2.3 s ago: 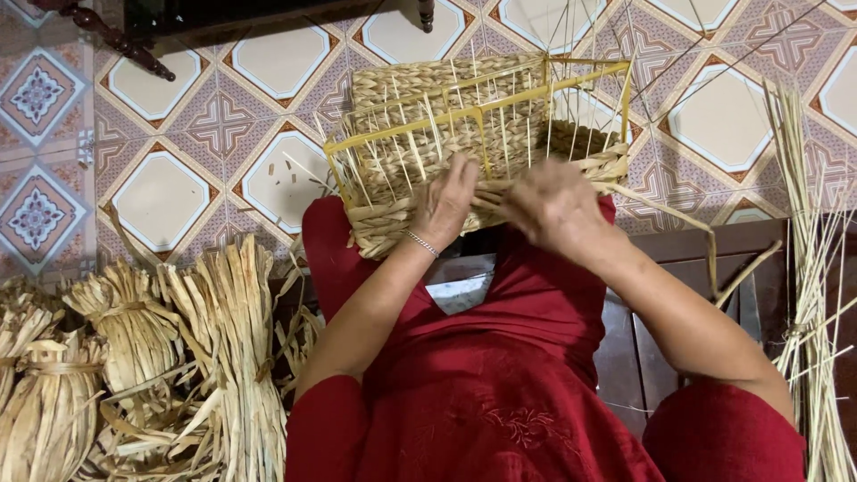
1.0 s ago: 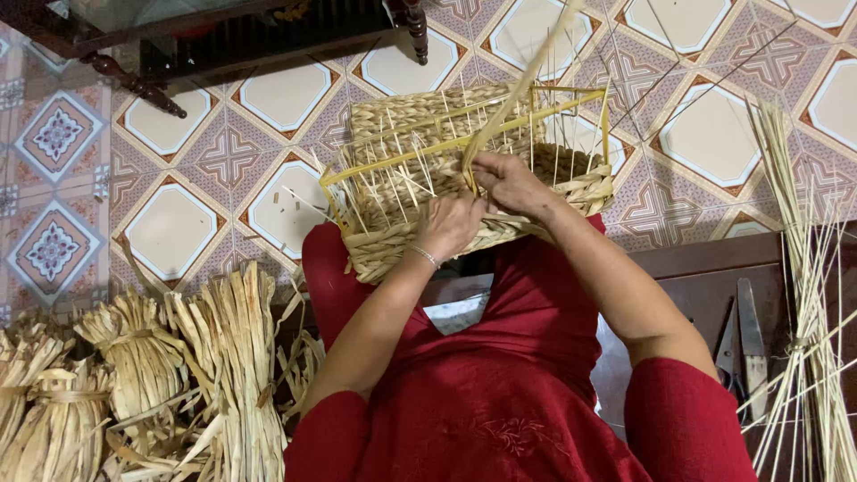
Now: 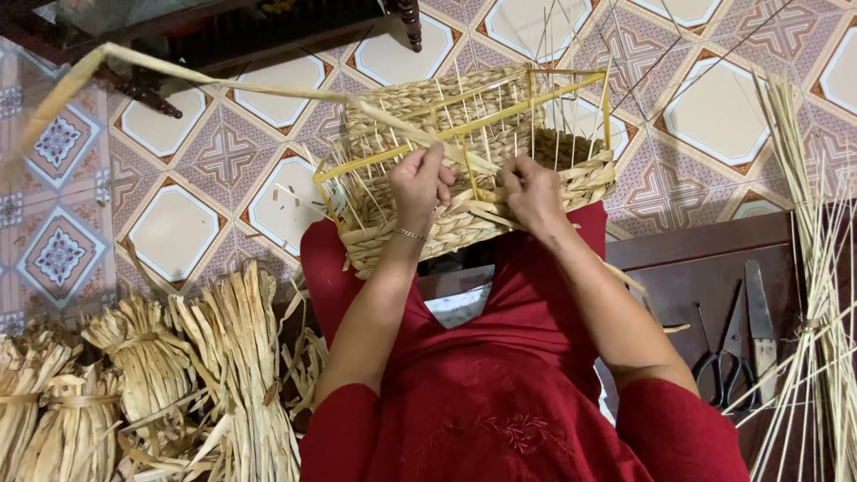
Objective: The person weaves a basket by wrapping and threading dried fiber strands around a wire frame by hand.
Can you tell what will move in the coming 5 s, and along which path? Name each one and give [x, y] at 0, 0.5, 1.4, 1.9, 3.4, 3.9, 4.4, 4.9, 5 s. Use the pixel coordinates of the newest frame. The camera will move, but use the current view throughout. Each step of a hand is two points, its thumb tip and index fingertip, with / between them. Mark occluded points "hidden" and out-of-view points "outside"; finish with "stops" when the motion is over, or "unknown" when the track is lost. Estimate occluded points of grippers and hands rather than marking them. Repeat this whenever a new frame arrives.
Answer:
woven basket with yellow wire frame: [466, 177] [470, 176] [462, 178] [467, 178] [433, 173] [443, 167] [442, 165] [439, 170] [443, 172]
long dried fiber strand: [301, 94] [307, 214] [519, 167] [601, 158] [644, 227] [591, 222] [584, 210] [591, 210] [592, 216]
short dried fiber strand: [609, 268] [546, 239] [546, 254] [546, 254] [546, 254] [476, 231] [518, 246] [500, 208] [539, 198]
left hand: [439, 147]/[449, 157] [442, 163]/[448, 160] [452, 189]/[453, 176] [348, 219]/[340, 216] [304, 206]/[304, 214] [445, 181]/[445, 188] [446, 201]/[461, 193] [458, 225]/[460, 203] [451, 223]/[458, 207]
right hand: [505, 169]/[503, 171] [514, 191]/[517, 184] [579, 192]/[571, 190] [627, 194]/[620, 191] [685, 213]/[670, 223] [509, 229]/[513, 218] [484, 231]/[487, 217] [460, 219]/[459, 211] [461, 210]/[459, 201]

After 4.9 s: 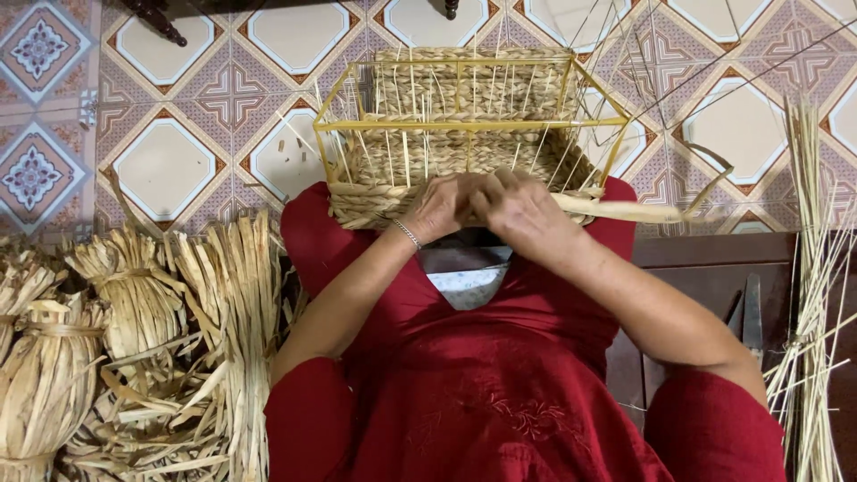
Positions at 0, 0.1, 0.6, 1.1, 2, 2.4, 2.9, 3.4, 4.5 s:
woven basket with yellow wire frame: [469, 151] [470, 153] [468, 158] [465, 153] [456, 150] [456, 151] [456, 149] [451, 149] [447, 151]
long dried fiber strand: [619, 210] [620, 216] [593, 246] [576, 264] [649, 291] [669, 193] [631, 217] [661, 228] [590, 249]
short dried fiber strand: [556, 199] [598, 193] [617, 209] [632, 223] [631, 219] hidden hidden hidden hidden
left hand: [478, 211]/[483, 187] [472, 207]/[481, 192] [472, 206]/[467, 214] [478, 209]/[477, 197] [481, 176]/[492, 163] [501, 221]/[509, 195] [490, 199]/[486, 194] [483, 176]/[503, 150] [505, 201]/[507, 192]
right hand: [489, 205]/[488, 197] [490, 195]/[489, 186] [484, 185]/[490, 180] [495, 199]/[519, 189] [521, 231]/[530, 218] [519, 183]/[533, 185] [521, 185]/[551, 179] [560, 200]/[574, 193] [527, 191]/[544, 184]

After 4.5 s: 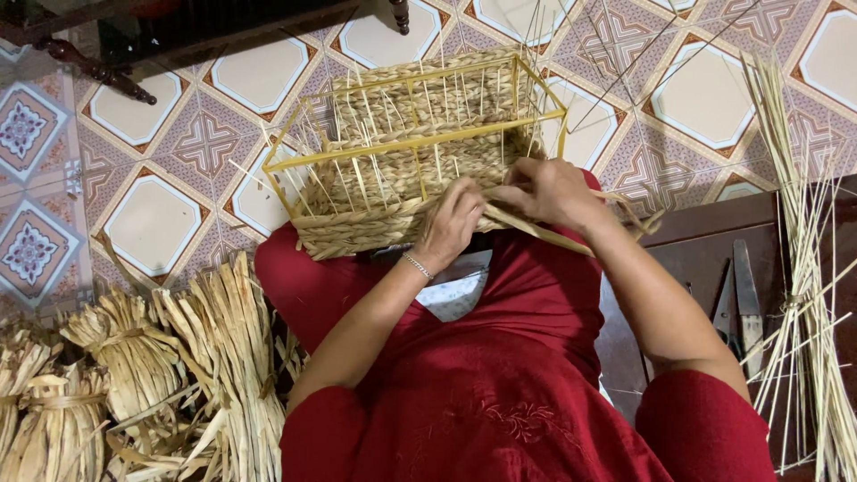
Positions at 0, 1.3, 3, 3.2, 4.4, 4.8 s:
woven basket with yellow wire frame: [418, 163] [439, 154] [408, 172] [405, 167] stops
long dried fiber strand: hidden hidden hidden [607, 210] [652, 188] [674, 148]
left hand: [481, 205]/[481, 197] [238, 293]/[240, 291] [466, 192]/[459, 184] [461, 204]/[459, 202] [462, 188]/[478, 167] [495, 215]/[498, 190]
right hand: [501, 193]/[517, 184] [540, 192]/[565, 192] [765, 85]/[785, 74] [507, 182]/[525, 177] [521, 212]/[528, 201] [510, 198]/[526, 185]

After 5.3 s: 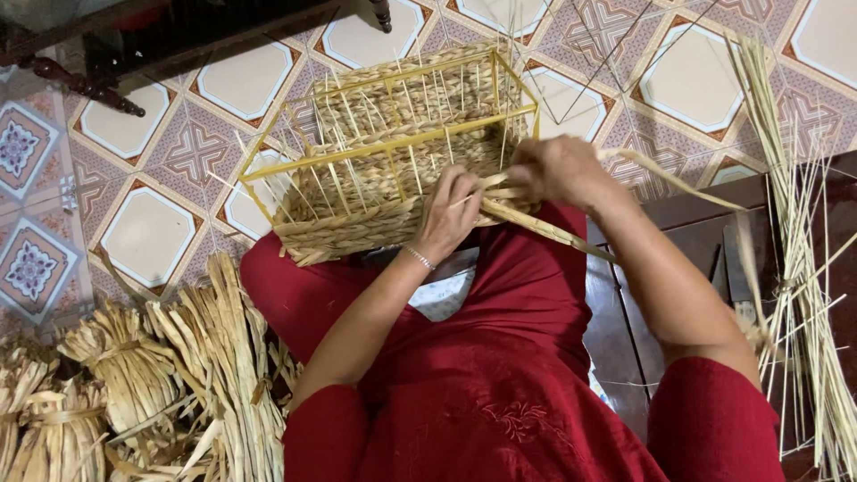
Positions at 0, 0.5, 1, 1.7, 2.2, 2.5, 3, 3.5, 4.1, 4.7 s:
long dried fiber strand: [649, 166] [627, 231] [673, 268] [688, 170] [654, 149] [647, 226] [642, 215] [682, 258] hidden hidden
left hand: [479, 197]/[476, 185] [473, 180]/[467, 177] [484, 180]/[498, 169] [516, 208]/[495, 195] [488, 204]/[485, 205] [489, 181]/[484, 178] [490, 186]/[508, 165] [502, 215]/[513, 207] [509, 204]/[502, 201] [500, 177]/[496, 164]
right hand: [503, 187]/[520, 179] [499, 198]/[521, 189] [532, 234]/[548, 217] [539, 180]/[545, 173] [502, 186]/[530, 172] [508, 193]/[537, 184] [540, 237]/[549, 202] [540, 194]/[539, 185] [532, 203]/[542, 177] [531, 190]/[546, 185]

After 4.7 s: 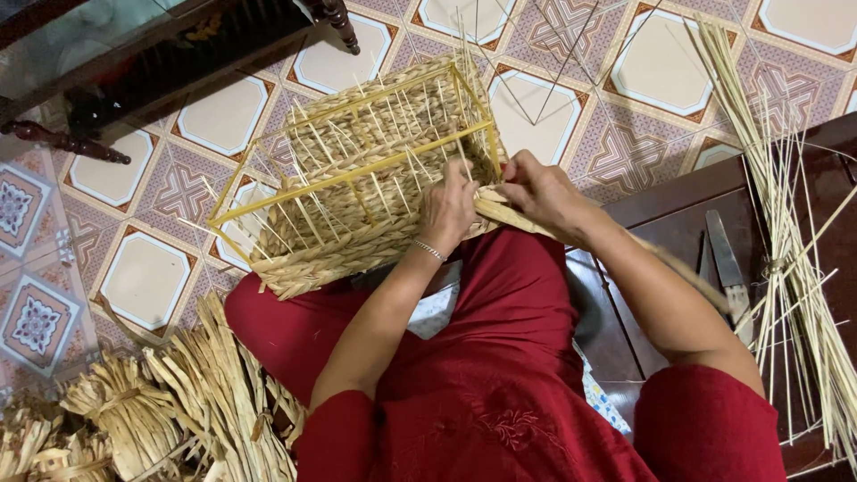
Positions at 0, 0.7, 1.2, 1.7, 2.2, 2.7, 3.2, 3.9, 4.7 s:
woven basket with yellow wire frame: [362, 190] [363, 194] [354, 198] [358, 200] [355, 198] [325, 180] [366, 181] [377, 165] [375, 168]
long dried fiber strand: hidden hidden [492, 70] [420, 165] [543, 174] [546, 127] [477, 183] [478, 230] [435, 250]
tapered dried fiber strand: hidden hidden hidden hidden hidden [542, 222] [426, 344] [438, 320] [353, 215]
left hand: [471, 178]/[465, 165] [488, 196]/[489, 185] [474, 185]/[474, 172] [472, 194]/[479, 181] [497, 181]/[485, 198] [422, 138]/[421, 159] [287, 244]/[291, 233] [300, 223]/[307, 224] [313, 234]/[317, 235]
right hand: [500, 188]/[515, 181] [524, 167]/[537, 158] [499, 176]/[494, 167] [518, 158]/[512, 152] [567, 140]/[557, 149] [580, 121]/[568, 128] [499, 164]/[502, 171] [474, 254]/[475, 256] [347, 222]/[350, 211]

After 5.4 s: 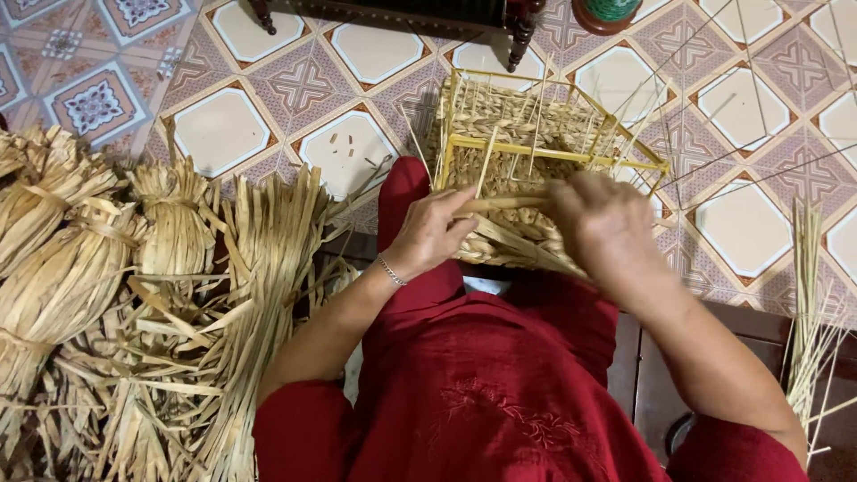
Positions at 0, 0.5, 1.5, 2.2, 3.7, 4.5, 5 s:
long dried fiber strand: [536, 250] [569, 342] [563, 319] hidden hidden hidden hidden
tapered dried fiber strand: [529, 202] [617, 292] [577, 248] [664, 301] hidden hidden hidden
left hand: [477, 219]/[481, 188] [477, 223]/[479, 203] [465, 191]/[474, 181] [467, 226]/[483, 214] [485, 211]/[487, 193] [492, 244]/[495, 242] [508, 232]/[499, 227]
right hand: [550, 201]/[548, 194] [531, 201]/[558, 224] [616, 268]/[618, 262] [533, 264]/[530, 259] [518, 258]/[541, 246] [553, 233]/[543, 210] [547, 235]/[555, 228]

